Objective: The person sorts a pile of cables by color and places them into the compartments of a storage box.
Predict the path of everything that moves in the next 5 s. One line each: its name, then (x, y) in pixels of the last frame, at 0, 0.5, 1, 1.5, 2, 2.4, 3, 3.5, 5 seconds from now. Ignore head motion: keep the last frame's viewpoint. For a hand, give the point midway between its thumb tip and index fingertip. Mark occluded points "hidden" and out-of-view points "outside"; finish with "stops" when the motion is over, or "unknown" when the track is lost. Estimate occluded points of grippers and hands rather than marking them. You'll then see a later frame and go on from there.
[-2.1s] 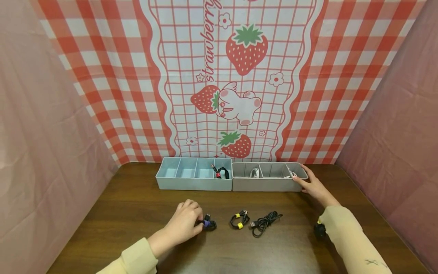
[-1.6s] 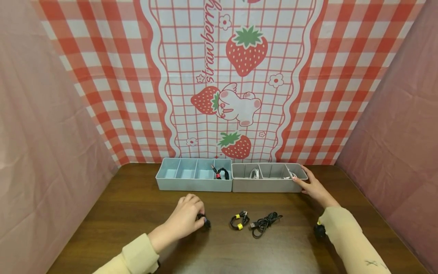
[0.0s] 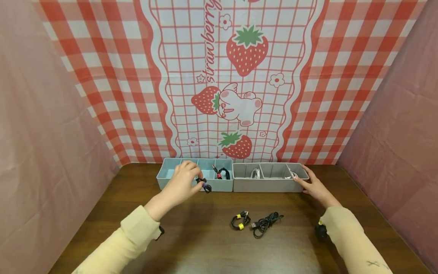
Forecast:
black cable with purple tie: (205, 186) (204, 176) (204, 170) (203, 167) (202, 168) (202, 169) (200, 172) (201, 174) (200, 177)
left hand: (207, 181) (205, 172) (205, 166) (205, 164) (204, 163) (204, 164) (204, 167) (204, 169) (207, 167)

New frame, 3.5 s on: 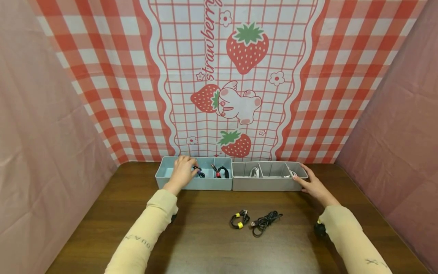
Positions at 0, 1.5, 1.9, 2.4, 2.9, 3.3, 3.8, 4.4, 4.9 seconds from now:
left hand: (203, 168) (206, 166) (209, 166) (213, 170) (218, 178) (224, 186) (232, 199) (237, 213) (237, 221)

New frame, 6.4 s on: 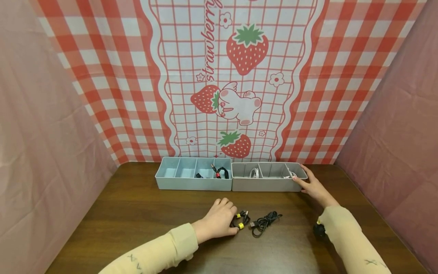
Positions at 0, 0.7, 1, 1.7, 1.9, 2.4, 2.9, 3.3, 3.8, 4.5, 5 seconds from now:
black cable with yellow ties: (240, 220) (235, 219) (232, 219) (227, 216) (226, 214) (224, 209) (220, 200) (216, 190) (208, 175) (195, 162) (187, 163)
left hand: (240, 221) (235, 219) (234, 218) (229, 213) (229, 211) (226, 206) (223, 197) (219, 189) (211, 174) (197, 162) (190, 163)

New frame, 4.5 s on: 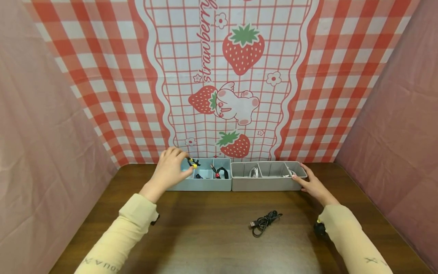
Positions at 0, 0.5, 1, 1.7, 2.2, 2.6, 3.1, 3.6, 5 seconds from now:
black cable with yellow ties: (194, 163) (185, 164) (184, 167) (181, 172) (181, 174) (188, 176) stops
left hand: (196, 163) (189, 164) (187, 166) (185, 171) (186, 173) (186, 173) (187, 172) (189, 171) (207, 177)

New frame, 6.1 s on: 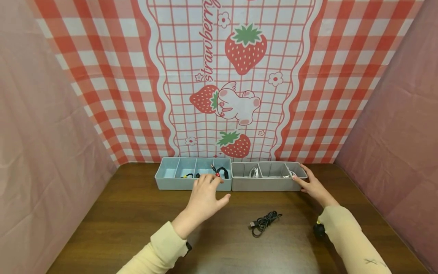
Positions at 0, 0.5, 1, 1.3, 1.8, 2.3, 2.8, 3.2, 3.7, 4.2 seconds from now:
left hand: (231, 189) (240, 197) (251, 208) (255, 211) (259, 216) (263, 222) (263, 227) (260, 226) (257, 223) (255, 218)

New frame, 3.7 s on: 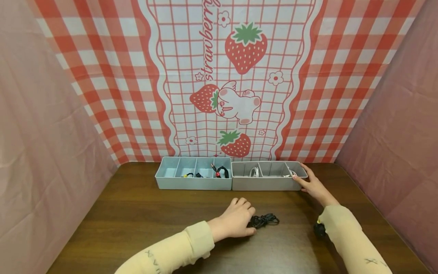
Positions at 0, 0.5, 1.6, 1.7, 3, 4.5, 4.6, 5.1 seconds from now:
plain black USB cable bundle: (262, 221) (259, 219) (253, 218) (252, 217) (236, 213) (213, 188) (210, 184) (200, 176)
left hand: (257, 222) (255, 218) (250, 216) (250, 215) (237, 203) (216, 181) (213, 177) (203, 169)

